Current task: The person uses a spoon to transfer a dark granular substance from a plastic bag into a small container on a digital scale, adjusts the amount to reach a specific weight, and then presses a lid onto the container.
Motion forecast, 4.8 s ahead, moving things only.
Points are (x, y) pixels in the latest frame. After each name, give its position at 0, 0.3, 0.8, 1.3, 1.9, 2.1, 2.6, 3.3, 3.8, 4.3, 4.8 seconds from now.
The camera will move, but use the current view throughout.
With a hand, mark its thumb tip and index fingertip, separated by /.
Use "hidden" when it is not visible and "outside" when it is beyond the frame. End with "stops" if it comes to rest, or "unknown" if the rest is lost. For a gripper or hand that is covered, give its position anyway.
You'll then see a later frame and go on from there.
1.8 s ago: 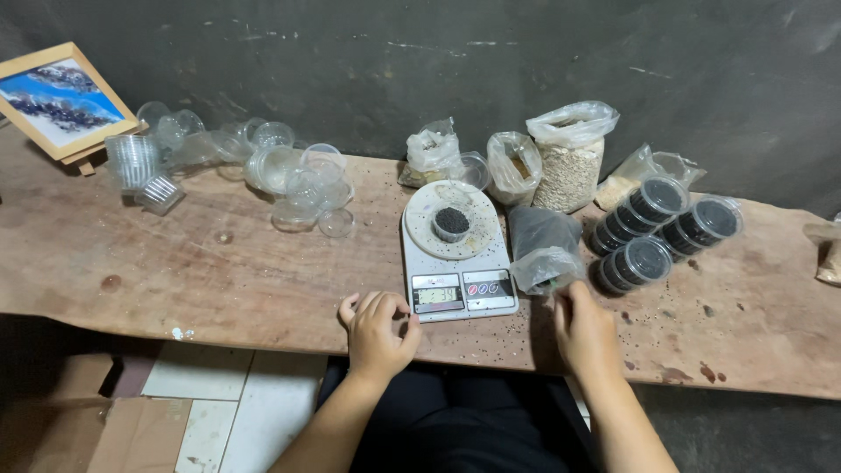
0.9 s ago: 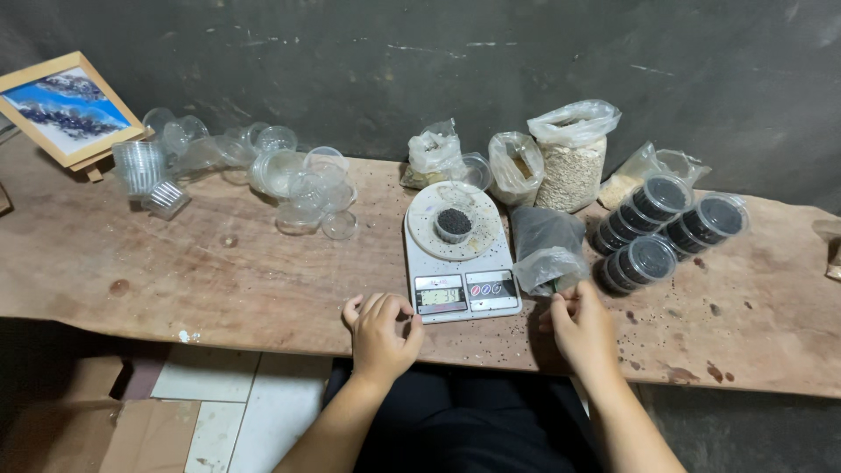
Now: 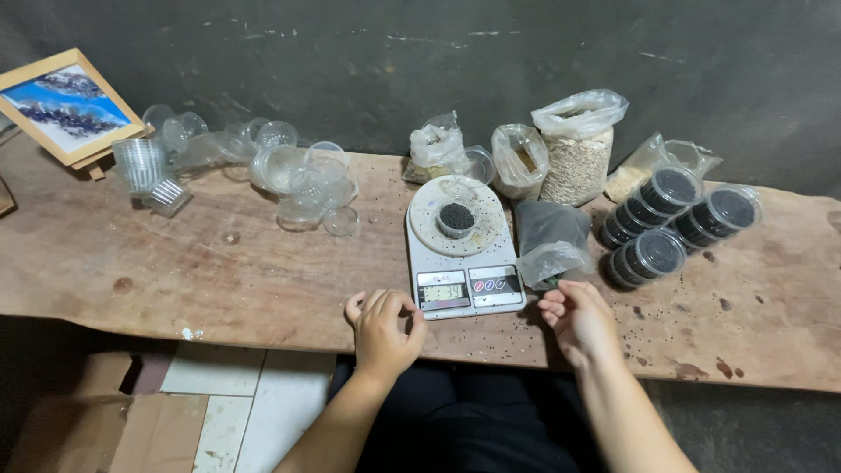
green plastic spoon: (552, 282) (559, 281) (570, 290) (582, 305) (536, 290) (511, 263) (480, 220) (479, 217) (473, 214) (472, 209) (468, 216)
right hand: (562, 284)/(562, 286) (571, 284)/(572, 288) (593, 304)/(599, 311) (624, 329)/(630, 332) (581, 312)/(582, 316) (552, 283)/(557, 289) (511, 237)/(513, 238) (502, 229)/(507, 227) (497, 228)/(497, 229) (494, 233)/(493, 233) (492, 243)/(492, 240)

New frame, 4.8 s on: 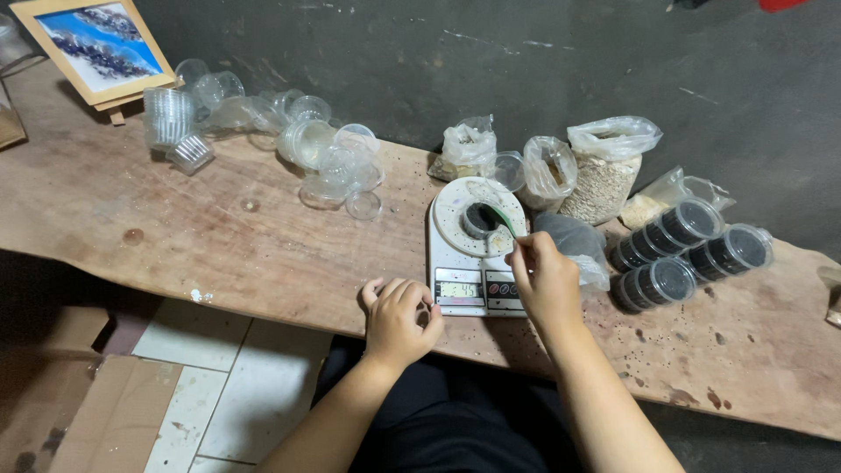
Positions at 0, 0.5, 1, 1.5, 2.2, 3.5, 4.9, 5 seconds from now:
green plastic spoon: (498, 218) (617, 283) (571, 298) hidden hidden hidden (574, 310) (578, 310)
right hand: (518, 247)/(519, 244) (654, 316)/(658, 325) (577, 306)/(583, 307) (579, 308)/(569, 295) (579, 313)/(572, 303) (571, 296)/(565, 297) (594, 332)/(591, 324) (598, 332)/(597, 325)

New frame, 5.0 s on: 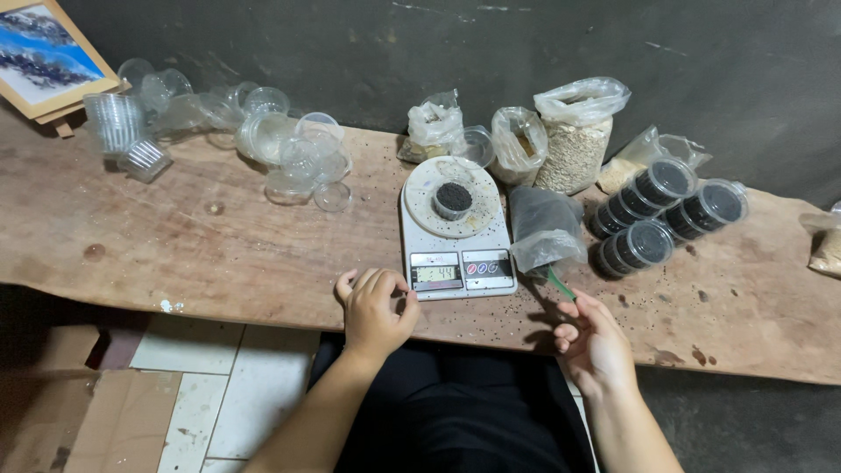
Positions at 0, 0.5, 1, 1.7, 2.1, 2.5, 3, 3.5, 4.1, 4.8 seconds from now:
green plastic spoon: (557, 281) (568, 291) (586, 300) (522, 179) (486, 186) (475, 191) (474, 190) (476, 177) (473, 177) (546, 216)
left hand: (409, 292)/(403, 295) (406, 292)/(402, 293) (405, 291)/(402, 293) (407, 292)/(401, 291) (408, 291)/(402, 291) (408, 292)/(402, 292) (408, 292)/(402, 292) (407, 294)/(403, 293) (410, 292)/(405, 293) (401, 227)/(395, 222)
right hand: (579, 302)/(577, 295) (608, 314)/(600, 305) (637, 323)/(625, 311) (574, 182)/(563, 178) (529, 182)/(520, 181) (516, 185)/(506, 184) (510, 177)/(502, 176) (506, 176)/(498, 174) (511, 194)/(495, 186) (591, 235)/(580, 223)

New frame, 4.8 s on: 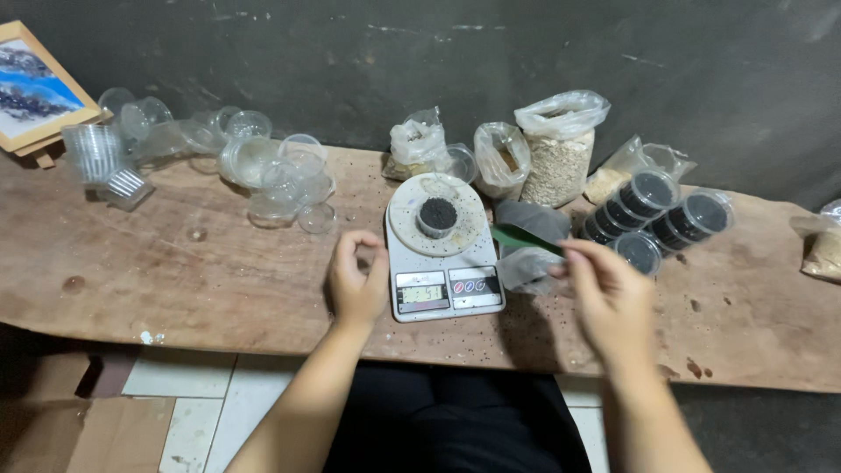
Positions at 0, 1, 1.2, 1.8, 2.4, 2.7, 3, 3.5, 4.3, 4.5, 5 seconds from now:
green plastic spoon: (526, 238) (460, 209) (467, 207) (541, 236) (570, 300) (543, 297) stops
small clear cup of dark granules: (438, 217) (438, 217) (438, 217) (438, 217) (438, 217) (438, 217) (438, 217) (438, 217) (440, 223) (438, 221) (454, 270)
round clear plastic lid: (457, 164) (457, 164) (457, 164) (457, 164) (457, 164) (457, 164) (457, 164) (459, 166) (439, 217) (437, 216) (453, 265)
left hand: (382, 252)/(376, 247) (395, 240)/(389, 239) (396, 240)/(390, 239) (398, 242)/(391, 242) (395, 245)/(392, 244) (395, 247)/(392, 246) (397, 248)/(390, 238) (467, 170)/(459, 131) (445, 249)/(433, 238) (446, 241)/(435, 239) (464, 293)/(447, 288)
right hand: (572, 257)/(560, 244) (500, 212)/(489, 205) (510, 211)/(501, 204) (597, 248)/(586, 236) (619, 314)/(607, 310) (556, 321)/(548, 289) (572, 344)/(590, 314) (627, 366)/(620, 362) (657, 368)/(697, 364) (673, 370)/(709, 368) (568, 358)/(604, 348)

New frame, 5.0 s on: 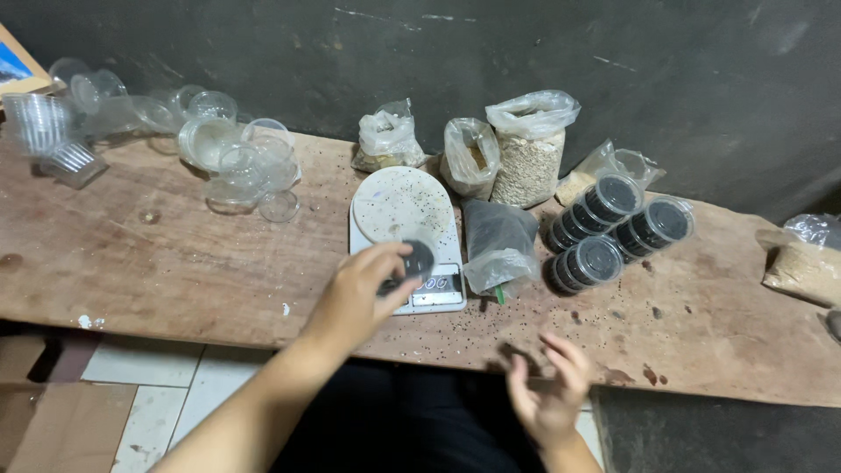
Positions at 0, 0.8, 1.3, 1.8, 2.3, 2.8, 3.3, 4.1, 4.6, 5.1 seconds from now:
small clear cup of dark granules: (411, 264) (429, 371) (430, 382) (431, 377) (430, 380) (616, 261) (608, 252) stops
round clear plastic lid: (414, 259) (433, 365) (432, 377) (433, 371) (432, 374) (620, 256) (612, 248) stops
empty clear plastic cup: (248, 183) (248, 183) (248, 183) (248, 183) (248, 183) (248, 183) (248, 183) (243, 183) (237, 178) (361, 201)
left hand: (417, 287)/(400, 281) (396, 377)/(409, 368) (397, 394)/(406, 391) (401, 385)/(411, 387) (403, 389)/(417, 384) (339, 352)/(338, 338) (324, 351)/(324, 333) (235, 171)/(220, 137) (202, 175)/(209, 170) (344, 214)/(336, 191)
right hand: (521, 358)/(554, 349) (435, 388)/(440, 361) (433, 402)/(438, 377) (432, 409)/(432, 384) (443, 419)/(432, 387) (604, 280)/(614, 262) (593, 296)/(596, 249) (524, 332)/(545, 314) (527, 334)/(536, 321) (524, 335)/(524, 327)

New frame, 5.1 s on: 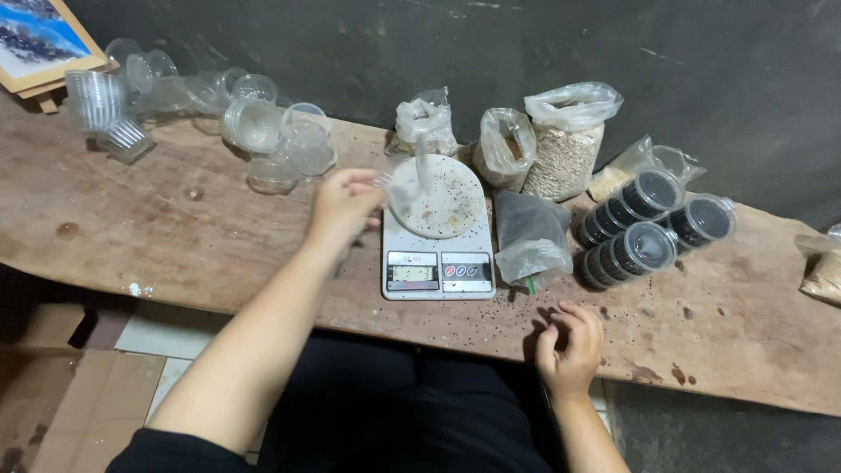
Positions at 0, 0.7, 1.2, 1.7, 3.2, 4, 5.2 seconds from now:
empty clear plastic cup: (401, 187) (451, 205) (451, 205) (457, 205) (427, 198) stops
left hand: (385, 198)/(378, 176) (384, 184)/(375, 186) (424, 212)/(410, 181) (469, 224)/(468, 174) (372, 210)/(356, 187) (364, 215)/(352, 208) (363, 216)/(355, 220)
right hand: (556, 326)/(556, 319) (557, 329)/(551, 323) (555, 330)/(550, 324) (557, 329)/(550, 326) (548, 313)/(556, 308) (557, 270)/(560, 276) (549, 269)/(548, 269)

